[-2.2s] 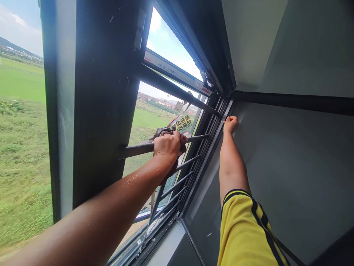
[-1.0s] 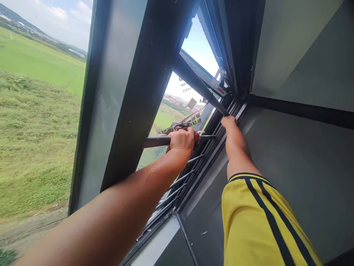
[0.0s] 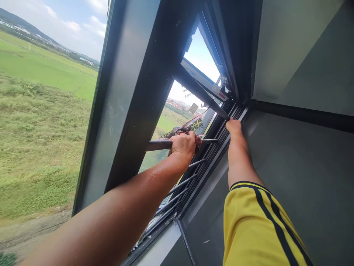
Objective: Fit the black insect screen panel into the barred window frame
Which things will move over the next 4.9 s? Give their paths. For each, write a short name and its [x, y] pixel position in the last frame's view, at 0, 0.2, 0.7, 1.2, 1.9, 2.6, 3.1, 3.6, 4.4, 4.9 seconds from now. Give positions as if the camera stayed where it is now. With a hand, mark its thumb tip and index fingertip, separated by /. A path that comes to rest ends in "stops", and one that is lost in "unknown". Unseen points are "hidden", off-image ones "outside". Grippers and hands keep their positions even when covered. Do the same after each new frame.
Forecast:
crumpled bundle of peeled protective film: [184, 137] [182, 137] [183, 139] [183, 141] [184, 145] [184, 148] [184, 146] [180, 152] [180, 151] [182, 150]
left hand: [193, 149]/[188, 140] [193, 147]/[188, 139] [195, 149]/[188, 140] [192, 149]/[187, 140] [189, 152]/[187, 139] [189, 151]/[187, 140] [186, 153]/[185, 140] [186, 142]/[183, 142] stops
right hand: [231, 122]/[231, 122] [230, 123]/[230, 124] [231, 123]/[229, 123] [223, 127]/[219, 126] [203, 131]/[199, 133] [221, 147]/[221, 149] [270, 18]/[239, 44] [203, 9]/[194, 5] outside/[200, 5] outside/[197, 9]

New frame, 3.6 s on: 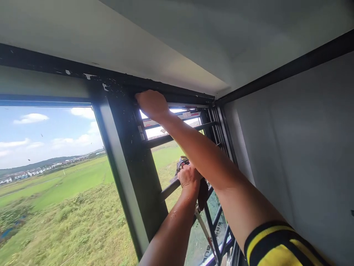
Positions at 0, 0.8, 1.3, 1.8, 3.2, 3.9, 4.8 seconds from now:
crumpled bundle of peeled protective film: [195, 179] [194, 177] [194, 176] [194, 177] [195, 171] stops
long dark protective film strip: hidden hidden [139, 102] hidden [246, 117] [251, 138] [200, 156]
left hand: [192, 168]/[192, 169] [192, 168]/[192, 171] [191, 168]/[192, 169] [190, 170]/[192, 172] [200, 173]/[191, 166] stops

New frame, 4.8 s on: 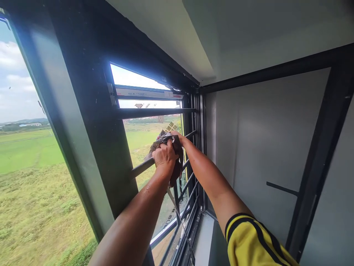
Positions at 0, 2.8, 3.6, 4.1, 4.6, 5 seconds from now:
left hand: [176, 155]/[168, 145] [174, 158]/[167, 148] [170, 151]/[168, 148] stops
right hand: [164, 136]/[165, 139] [184, 96]/[184, 94] unknown

